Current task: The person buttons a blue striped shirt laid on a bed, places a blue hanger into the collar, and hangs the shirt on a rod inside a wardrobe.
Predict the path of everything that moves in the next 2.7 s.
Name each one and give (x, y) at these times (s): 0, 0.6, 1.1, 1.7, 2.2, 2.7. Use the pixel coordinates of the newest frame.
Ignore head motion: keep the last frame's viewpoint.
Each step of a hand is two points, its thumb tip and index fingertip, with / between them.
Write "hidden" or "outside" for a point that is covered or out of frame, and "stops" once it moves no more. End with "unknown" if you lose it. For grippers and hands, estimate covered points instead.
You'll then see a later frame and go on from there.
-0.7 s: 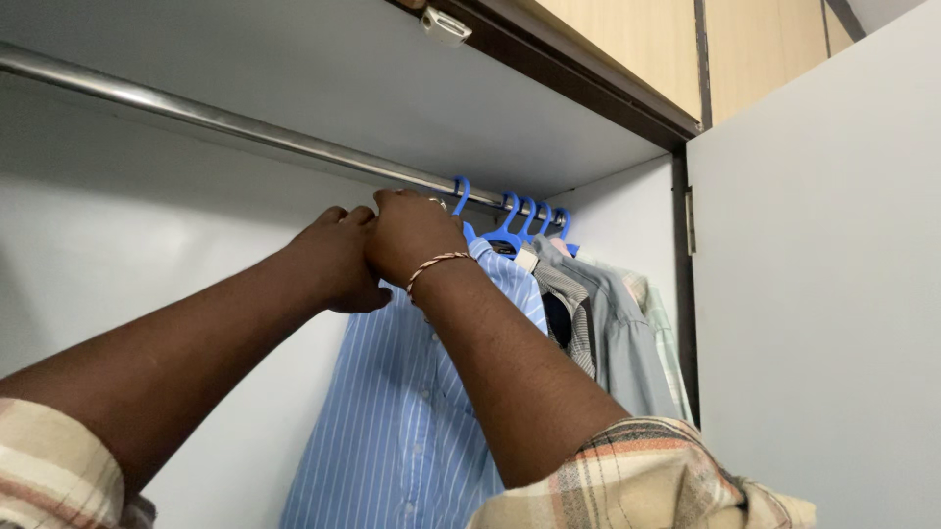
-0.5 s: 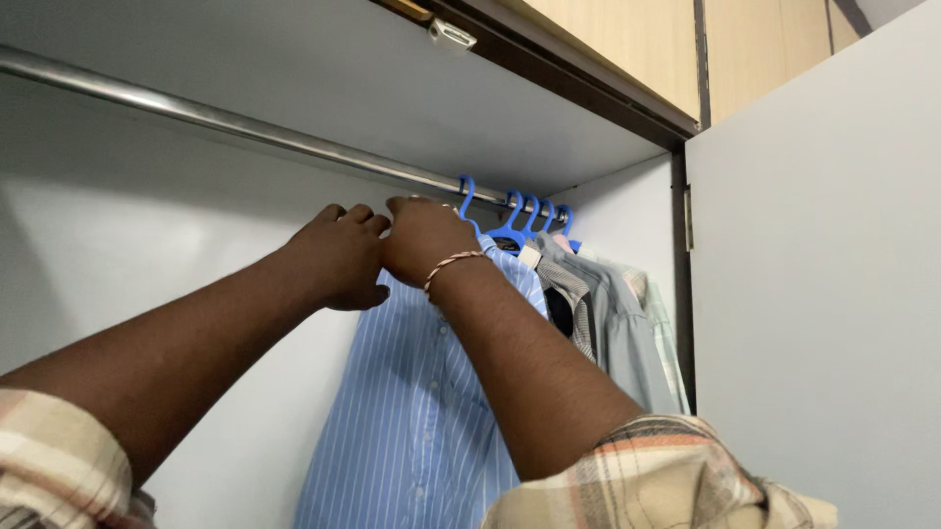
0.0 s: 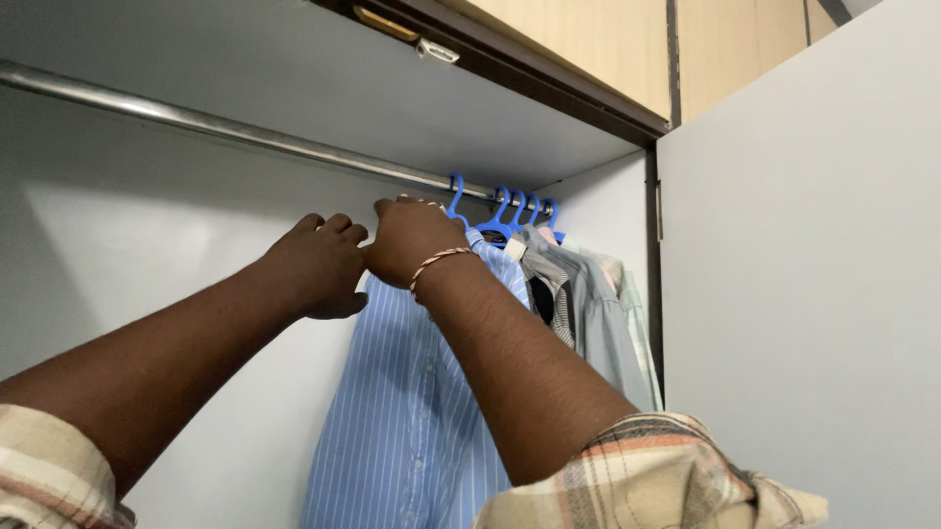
left hand: (362, 303)/(363, 256) (366, 298)/(371, 251) (348, 305)/(370, 248) (330, 311)/(360, 254) (329, 318)/(363, 257) (335, 322)/(366, 263)
right hand: (368, 256)/(385, 213) (384, 257)/(387, 228) (391, 283)/(377, 242) (380, 291)/(359, 247) (384, 292)/(363, 252) (390, 293)/(366, 259)

